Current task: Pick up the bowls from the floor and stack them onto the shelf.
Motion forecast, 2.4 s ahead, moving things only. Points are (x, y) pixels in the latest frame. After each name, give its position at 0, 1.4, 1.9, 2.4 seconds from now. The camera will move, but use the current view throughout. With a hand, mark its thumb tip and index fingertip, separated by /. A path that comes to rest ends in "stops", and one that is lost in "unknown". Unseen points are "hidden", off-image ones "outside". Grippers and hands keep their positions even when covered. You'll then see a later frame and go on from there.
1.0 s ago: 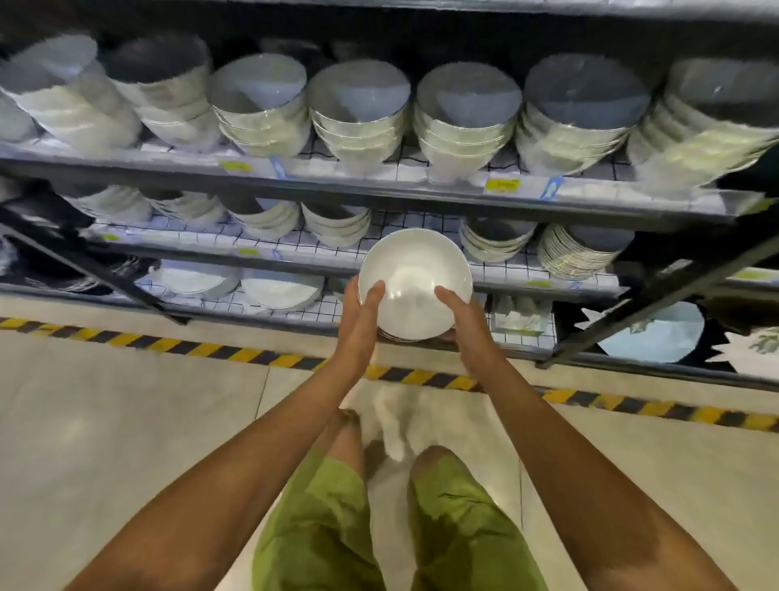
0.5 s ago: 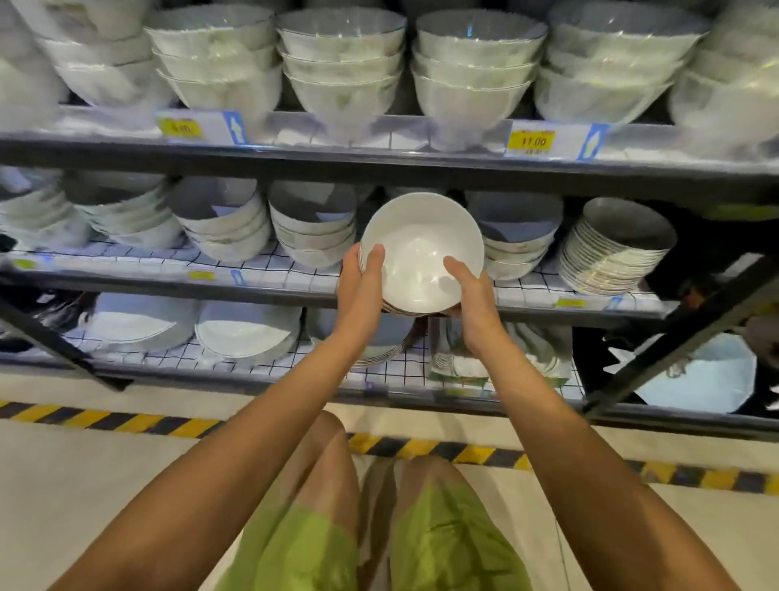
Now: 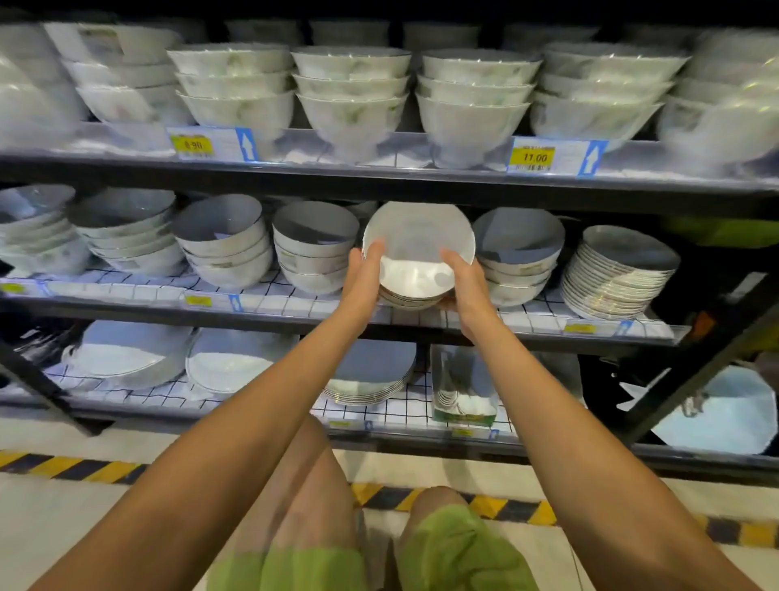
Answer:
left hand: (378, 242)/(374, 247) (376, 258)/(380, 264) (373, 274)/(377, 275) (375, 274)/(378, 275)
right hand: (441, 254)/(444, 249) (452, 255)/(444, 260) stops

